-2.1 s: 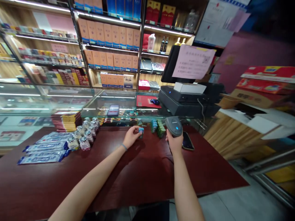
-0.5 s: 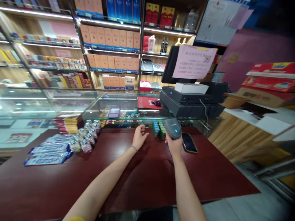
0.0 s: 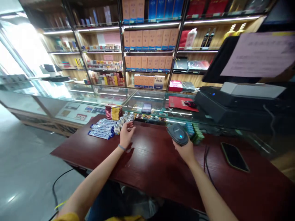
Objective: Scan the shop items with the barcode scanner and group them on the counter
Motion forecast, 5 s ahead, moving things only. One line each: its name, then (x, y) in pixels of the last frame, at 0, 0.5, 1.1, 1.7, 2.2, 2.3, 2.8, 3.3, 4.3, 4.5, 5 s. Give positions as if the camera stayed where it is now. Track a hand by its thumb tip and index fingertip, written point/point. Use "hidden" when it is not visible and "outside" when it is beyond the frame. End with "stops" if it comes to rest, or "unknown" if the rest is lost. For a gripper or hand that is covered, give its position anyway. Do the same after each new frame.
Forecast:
gray handheld barcode scanner: (178, 134) (162, 142) (162, 144) (153, 156) (160, 148) (165, 144) (199, 132) (216, 133) (205, 133) (194, 132) (168, 139)
small pink candy bottle: (125, 130) (124, 130) (129, 132) (133, 136) (134, 135) (134, 135) (165, 126) (179, 124) stops
left hand: (135, 127)/(132, 123) (126, 133)/(123, 125) (130, 134)/(127, 127) (131, 135)/(132, 126) (132, 135)/(133, 129) (133, 132)/(135, 129) (168, 127)/(165, 124) (181, 128)/(180, 123) (172, 129)/(169, 121) (156, 127)/(154, 122) (130, 128)/(126, 122)
right hand: (173, 140)/(177, 135) (160, 149)/(162, 141) (162, 150)/(163, 140) (159, 159)/(155, 150) (164, 152)/(162, 143) (167, 149)/(167, 140) (191, 136)/(198, 134) (204, 135)/(212, 135) (195, 136)/(204, 134) (187, 137)/(194, 133) (166, 145)/(170, 138)

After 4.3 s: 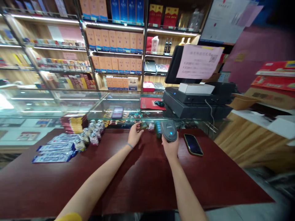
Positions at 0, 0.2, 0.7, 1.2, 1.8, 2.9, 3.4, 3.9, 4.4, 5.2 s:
gray handheld barcode scanner: (169, 130) (160, 132) (138, 144) (132, 151) (127, 160) (138, 146) (167, 131) (173, 130) (172, 130) (152, 136)
small pink candy bottle: (94, 139) (94, 139) (93, 139) (98, 138) (107, 143) (103, 144) (130, 136) (151, 128) stops
left hand: (143, 131)/(140, 124) (126, 134)/(124, 127) (95, 141)/(90, 134) (101, 143)/(97, 135) (103, 144)/(103, 133) (99, 144)/(102, 136) (133, 138)/(130, 134) (153, 133)/(150, 128) (154, 133)/(151, 128) (102, 135)/(97, 129)
right hand: (162, 135)/(168, 132) (154, 138)/(161, 133) (137, 151)/(140, 142) (133, 155)/(134, 147) (133, 162)/(129, 150) (139, 151)/(141, 143) (160, 136)/(167, 132) (166, 134)/(173, 132) (166, 134)/(172, 133) (148, 142)/(153, 136)

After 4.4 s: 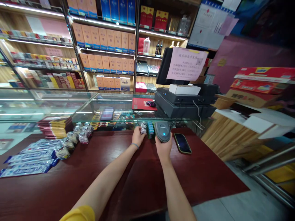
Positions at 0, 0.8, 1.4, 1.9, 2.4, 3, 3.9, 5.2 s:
gray handheld barcode scanner: (163, 131) (142, 138) (128, 149) (118, 162) (117, 166) (123, 156) (159, 130) (152, 133)
small pink candy bottle: (83, 138) (83, 138) (84, 138) (91, 142) (93, 144) (87, 145) (139, 135) (144, 135)
left hand: (145, 134)/(142, 129) (89, 139)/(83, 133) (88, 142)/(84, 133) (85, 142)/(86, 132) (87, 143)/(89, 133) (85, 141)/(87, 140) (140, 138)/(139, 131) (105, 133)/(101, 127)
right hand: (156, 135)/(162, 134) (138, 144)/(144, 138) (128, 154)/(130, 146) (125, 163)/(121, 153) (124, 167)/(120, 159) (128, 160)/(126, 150) (155, 135)/(160, 132) (147, 138)/(153, 134)

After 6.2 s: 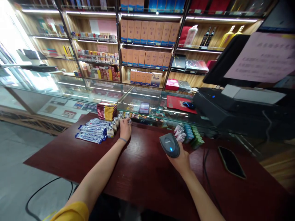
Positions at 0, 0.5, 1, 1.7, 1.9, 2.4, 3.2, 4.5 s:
gray handheld barcode scanner: (170, 145) (159, 154) (159, 156) (205, 139) (217, 141) (225, 142) (194, 130) (165, 136)
small pink candy bottle: (129, 122) (136, 127) (136, 128) (168, 136) (180, 141) (184, 141) (183, 144) (183, 144)
small pink candy bottle: (131, 118) (131, 118) (131, 118) (131, 118) (131, 118) (131, 118) (131, 118) (132, 124)
left hand: (130, 123)/(130, 119) (134, 124)/(135, 119) (135, 124)/(137, 119) (168, 137)/(166, 130) (180, 143)/(179, 136) (184, 145)/(184, 138) (141, 125)/(137, 118) (132, 121)/(131, 116)
right hand: (168, 150)/(172, 143) (166, 160)/(162, 146) (165, 161)/(161, 151) (195, 143)/(203, 141) (205, 143)/(212, 143) (212, 143)/(218, 144) (185, 135)/(194, 132) (161, 142)/(166, 134)

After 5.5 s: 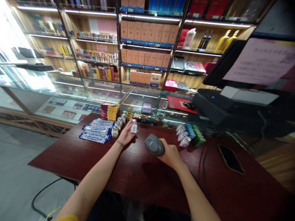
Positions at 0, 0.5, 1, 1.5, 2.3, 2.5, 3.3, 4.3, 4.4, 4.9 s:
gray handheld barcode scanner: (154, 145) (184, 137) (225, 155) (225, 159) (172, 139) (160, 137) (152, 144) (152, 145) (158, 142) (195, 141)
small pink candy bottle: (134, 127) (151, 129) (188, 148) stops
small yellow candy bottle: (115, 133) (115, 133) (115, 133) (115, 133) (115, 133) (115, 133) (126, 133) (125, 138) (128, 138) (158, 130)
left hand: (132, 124)/(134, 119) (149, 125)/(151, 123) (190, 149)/(186, 141) (189, 151)/(188, 142) (130, 128)/(126, 122) (120, 128)/(112, 121) (123, 132)/(123, 124) (124, 131)/(126, 133) (128, 134)/(128, 132) (159, 129)/(156, 124)
right hand: (157, 151)/(157, 142) (182, 146)/(186, 137) (219, 163)/(225, 157) (222, 168)/(229, 162) (171, 146)/(174, 138) (160, 145)/(161, 138) (152, 152)/(154, 140) (154, 153)/(155, 144) (159, 150)/(161, 142) (192, 149)/(195, 142)

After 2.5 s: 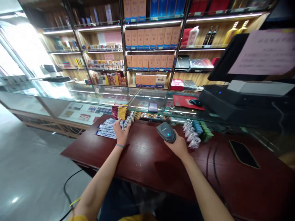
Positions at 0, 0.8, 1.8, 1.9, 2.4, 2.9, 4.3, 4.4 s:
gray handheld barcode scanner: (166, 132) (158, 138) (159, 139) (165, 136) (200, 135) (214, 138) (178, 132) (174, 137)
small yellow candy bottle: (123, 125) (135, 129) (134, 134) (137, 134) (164, 126) (180, 123) stops
left hand: (129, 125)/(122, 119) (133, 128)/(132, 122) (133, 128)/(135, 129) (137, 130)/(137, 129) (165, 125)/(162, 121) (182, 125)/(179, 121) (133, 121)/(125, 115) (131, 124)/(122, 117)
right hand: (166, 139)/(167, 132) (159, 145)/(160, 135) (161, 146)/(161, 139) (166, 143)/(167, 136) (197, 142)/(201, 135) (212, 144)/(216, 138) (177, 138)/(180, 131) (174, 141)/(177, 135)

